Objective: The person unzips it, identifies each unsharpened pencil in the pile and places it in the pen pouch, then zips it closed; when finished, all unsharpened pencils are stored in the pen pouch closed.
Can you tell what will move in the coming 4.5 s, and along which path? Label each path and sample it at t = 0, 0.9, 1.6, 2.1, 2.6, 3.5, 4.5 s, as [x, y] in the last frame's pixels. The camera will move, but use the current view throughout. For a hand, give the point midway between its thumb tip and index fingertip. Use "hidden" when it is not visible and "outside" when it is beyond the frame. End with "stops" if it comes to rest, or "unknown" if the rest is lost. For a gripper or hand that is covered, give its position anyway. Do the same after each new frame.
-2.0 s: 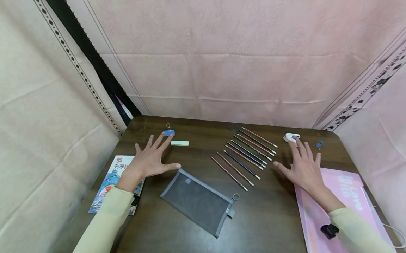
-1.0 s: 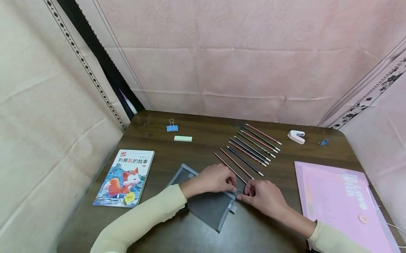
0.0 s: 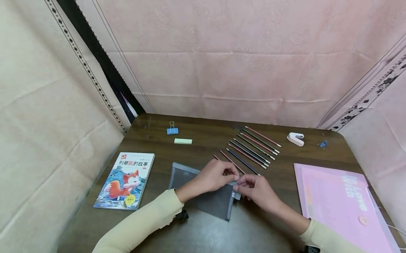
gray mesh pen pouch: [203, 195] [209, 172] [211, 166] [208, 169] [206, 168] [202, 186] [200, 189]
red unsharpened pencil: [216, 157] [216, 157] [216, 157] [216, 157] [216, 157] [216, 157] [228, 169]
left hand: [237, 178] [213, 159] [172, 140] [175, 147] [200, 162] [200, 172] [205, 177]
right hand: [234, 188] [235, 174] [242, 172] [236, 178] [229, 180] [230, 180] [225, 169]

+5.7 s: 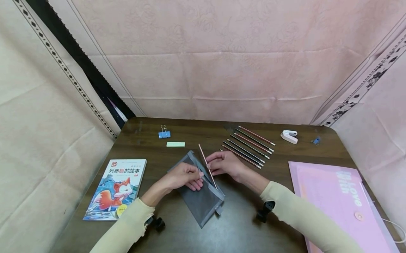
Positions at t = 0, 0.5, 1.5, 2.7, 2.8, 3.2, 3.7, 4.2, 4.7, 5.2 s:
red unsharpened pencil: [207, 167] [207, 179] [188, 203] [189, 202] [189, 202] [189, 203] [190, 204] [189, 201] stops
red unsharpened pencil: [225, 164] [225, 164] [225, 164] [232, 169] [232, 170] [231, 168] [224, 162] [210, 167] [210, 182] [191, 200]
right hand: [205, 164] [202, 173] [228, 156] [224, 165] [224, 165] [224, 163] [219, 153] [209, 163] [204, 172] [211, 166]

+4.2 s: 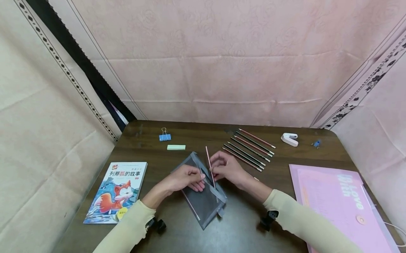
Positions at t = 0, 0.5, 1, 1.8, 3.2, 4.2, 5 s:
red unsharpened pencil: [211, 169] [210, 184] [192, 202] stops
right hand: [209, 165] [205, 174] [212, 168] [236, 152] [238, 153] [237, 154] [236, 149]

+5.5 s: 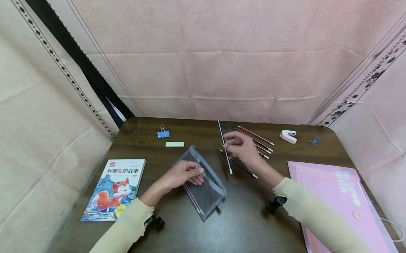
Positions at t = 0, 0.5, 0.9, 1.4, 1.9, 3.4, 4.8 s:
blue unsharpened pencil: [225, 147] [210, 166] [209, 174] [198, 197] stops
right hand: [222, 142] [209, 164] [207, 170] [210, 165] [236, 141] [251, 138] [249, 136]

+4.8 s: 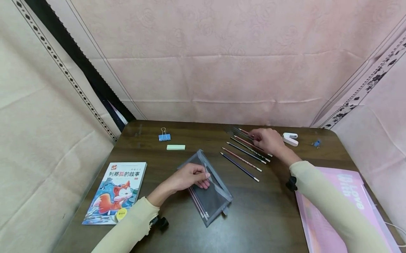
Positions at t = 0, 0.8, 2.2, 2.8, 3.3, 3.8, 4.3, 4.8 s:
dark green unsharpened pencil: [253, 141] [222, 159] [202, 198] stops
dark green unsharpened pencil: [250, 149] [250, 149] [250, 149] [250, 149] [249, 149] [249, 149] [246, 151] [232, 145]
right hand: [250, 139] [221, 156] [218, 164] [240, 141] [244, 145] [244, 146] [244, 146] [231, 141]

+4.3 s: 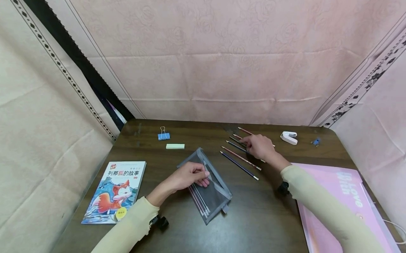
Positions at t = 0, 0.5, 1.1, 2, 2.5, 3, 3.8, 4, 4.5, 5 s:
red unsharpened pencil: [193, 198] [194, 197] [194, 197] [195, 197] [196, 197] [196, 197] [197, 196] [196, 196] [194, 189] [193, 191]
dark green unsharpened pencil: [247, 149] [234, 143] [217, 159] [214, 175] [214, 180] [206, 195] [210, 194] [210, 194] [206, 191] [204, 190]
left hand: [207, 177] [207, 176] [207, 175] [209, 176] [209, 177] [209, 176] [209, 176] [209, 174] [197, 141] [197, 147]
right hand: [243, 145] [230, 140] [215, 154] [212, 168] [211, 168] [215, 156] [203, 146] stops

